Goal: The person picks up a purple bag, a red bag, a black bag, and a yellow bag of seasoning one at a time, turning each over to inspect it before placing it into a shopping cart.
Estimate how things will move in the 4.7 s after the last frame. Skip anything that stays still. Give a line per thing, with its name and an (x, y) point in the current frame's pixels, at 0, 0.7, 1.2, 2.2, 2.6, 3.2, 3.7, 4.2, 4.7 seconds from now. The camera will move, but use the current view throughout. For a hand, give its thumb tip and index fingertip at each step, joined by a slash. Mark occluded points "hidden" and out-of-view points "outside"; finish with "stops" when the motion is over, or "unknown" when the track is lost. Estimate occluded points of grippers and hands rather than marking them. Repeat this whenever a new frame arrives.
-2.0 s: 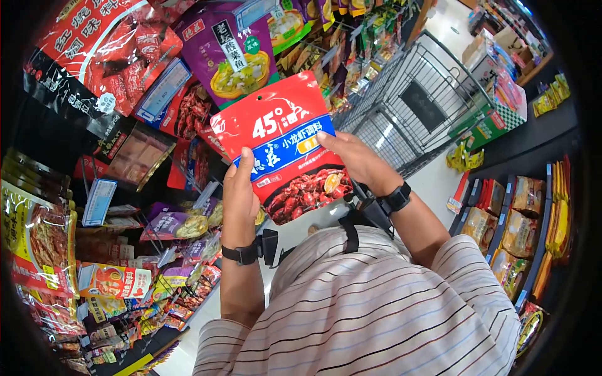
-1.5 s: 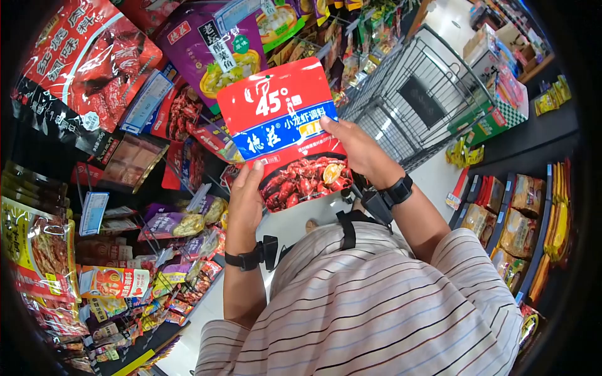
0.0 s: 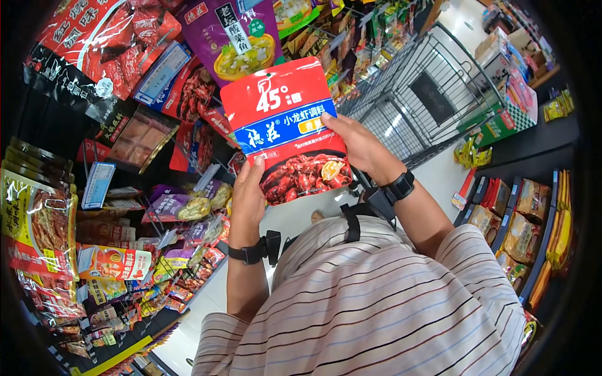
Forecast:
red and blue crayfish seasoning packet: (286, 130) (280, 134) (273, 137) (240, 137) (229, 109) (257, 122) (264, 120) (236, 113) (235, 123)
left hand: (258, 158)/(265, 147) (254, 163)/(264, 154) (248, 165)/(255, 154) (218, 169)/(222, 159) (264, 159)/(238, 121) (213, 135)/(235, 117) (217, 131)/(239, 112) (262, 127)/(259, 117) (274, 160)/(228, 124)
right hand: (324, 114)/(311, 121) (318, 118)/(304, 123) (313, 116)/(299, 123) (275, 119)/(264, 124) (264, 161)/(258, 131) (320, 147)/(315, 140) (337, 114)/(332, 109) (250, 156)/(250, 113) (245, 124)/(237, 126)

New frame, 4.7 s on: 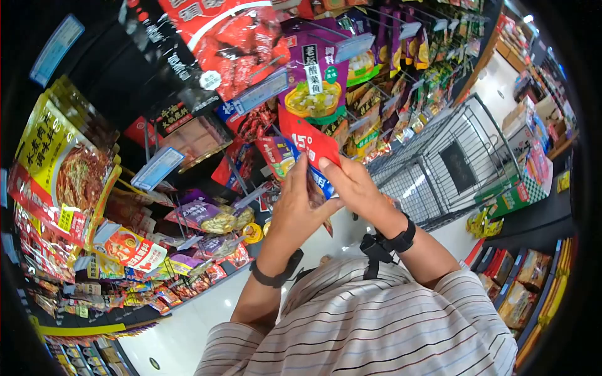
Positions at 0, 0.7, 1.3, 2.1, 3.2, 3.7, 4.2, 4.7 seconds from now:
red and blue crayfish seasoning packet: (310, 158) (316, 149) (300, 118) (299, 107) (292, 103) (284, 99) (266, 99) (247, 99)
left hand: (334, 199)/(301, 156) (274, 147)/(265, 138) (257, 125)/(246, 122) (240, 136)/(222, 130) (228, 106)/(207, 103) (229, 99)/(216, 96) (224, 112)/(218, 112) (213, 105)/(198, 103)
right hand: (325, 162)/(312, 161) (341, 122)/(324, 133) (314, 112)/(301, 122) (321, 100)/(303, 111) (299, 99)/(291, 114) (295, 90)/(289, 105) (293, 96)/(289, 94) (360, 152)/(351, 150)

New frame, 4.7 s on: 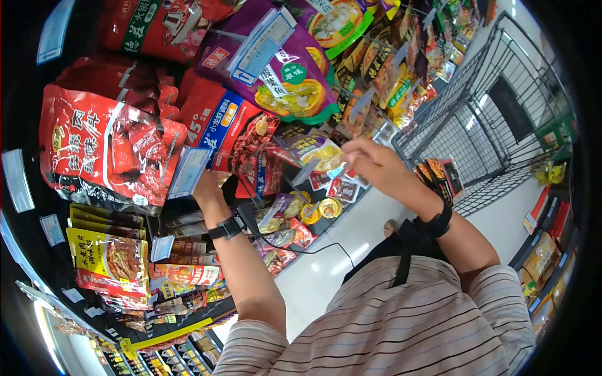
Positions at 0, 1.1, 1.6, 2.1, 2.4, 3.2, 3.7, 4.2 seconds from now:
black and red hot pot base packet: hidden hidden (437, 174) (438, 172) (437, 173) (475, 161) (422, 211) (364, 216)
left hand: (194, 151)/(184, 151) (376, 218)/(375, 223) (394, 222)/(391, 223) (403, 217)/(400, 218) (401, 218)/(397, 219) (402, 192)/(396, 179) (381, 205)/(390, 186) (329, 220)/(340, 205)
right hand: (353, 160)/(345, 155) (457, 195)/(456, 194) (438, 197)/(435, 192) (440, 188)/(439, 189) (445, 184)/(447, 179) (494, 153)/(488, 155) (454, 181)/(443, 175) (424, 135)/(390, 146)

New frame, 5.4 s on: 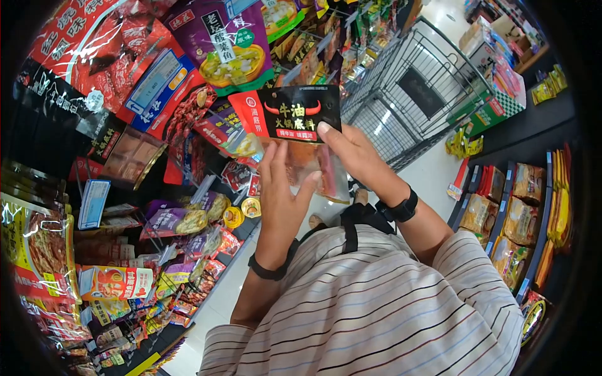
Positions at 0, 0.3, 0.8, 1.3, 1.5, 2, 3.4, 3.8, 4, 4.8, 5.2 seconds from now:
black and red hot pot base packet: (293, 139) (287, 164) (271, 166) (287, 201) (272, 204) (203, 215) (144, 202) (142, 199) (140, 198) (138, 194) (124, 175)
left hand: (317, 175)/(282, 143) (327, 190)/(284, 151) (244, 190)/(257, 172) (256, 229)/(272, 208) (246, 243)/(256, 225) (184, 249)/(190, 233) (137, 237)/(142, 230) (133, 235)/(138, 229) (132, 234)/(137, 228) (126, 229)/(132, 221) (131, 230)/(123, 219)
right hand: (323, 127)/(319, 145) (297, 163)/(285, 159) (338, 155)/(323, 154) (336, 177)/(323, 174) (322, 186)/(313, 182) (243, 206)/(242, 198) (163, 195)/(165, 178) (159, 195)/(161, 176) (154, 194)/(158, 176) (149, 190)/(151, 176) (136, 170)/(135, 157)

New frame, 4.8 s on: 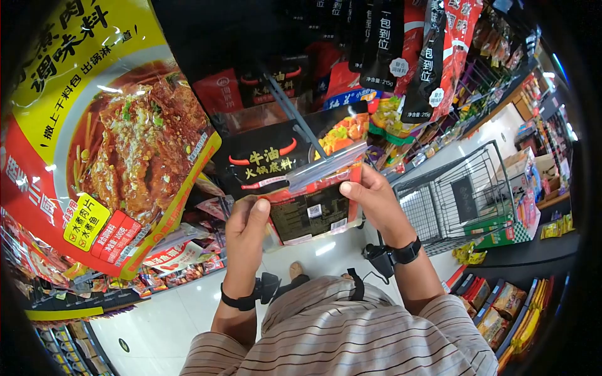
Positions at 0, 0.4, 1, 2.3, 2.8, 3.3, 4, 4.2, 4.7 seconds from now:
black and red hot pot base packet: (299, 175) (279, 141) (267, 117) (287, 126) stops
black and red hot pot base packet: hidden hidden hidden (414, 223) (405, 223) (405, 225) (472, 209) (476, 217) (443, 229)
left hand: (262, 203)/(265, 197) (250, 204)/(234, 183) (280, 223)/(274, 207) (410, 246)/(400, 242) (419, 238)/(408, 236) (420, 236)/(409, 233) (431, 216)/(423, 204) (439, 207)/(429, 186) (423, 224)/(416, 221)
right hand: (344, 185)/(337, 170) (323, 152)/(316, 136) (301, 129)/(307, 125) (418, 232)/(418, 234) (408, 235)/(406, 235) (412, 231)/(409, 232) (486, 207)/(481, 204) (493, 209)/(487, 204) (475, 205)/(465, 201)

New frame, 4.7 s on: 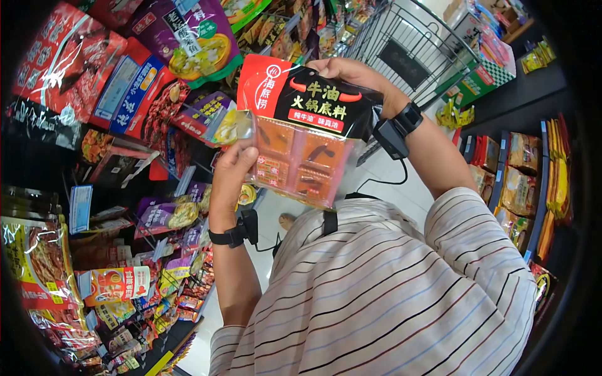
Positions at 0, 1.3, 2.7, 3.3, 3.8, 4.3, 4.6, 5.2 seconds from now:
black and red hot pot base packet: (303, 132) (224, 135) (210, 131) (214, 130) (218, 128) (219, 130) stops
left hand: (254, 149)/(260, 145) (191, 176)/(197, 167) (206, 192)/(201, 172) (219, 192)/(212, 171) (216, 198)/(209, 177) (229, 198)/(222, 176) (235, 199)/(229, 176) (223, 209)/(215, 187)
right hand: (322, 74)/(302, 80) (253, 127)/(245, 123) (238, 126)/(230, 121) (242, 124)/(235, 119) (247, 123)/(240, 119) (250, 125)/(242, 121) stops

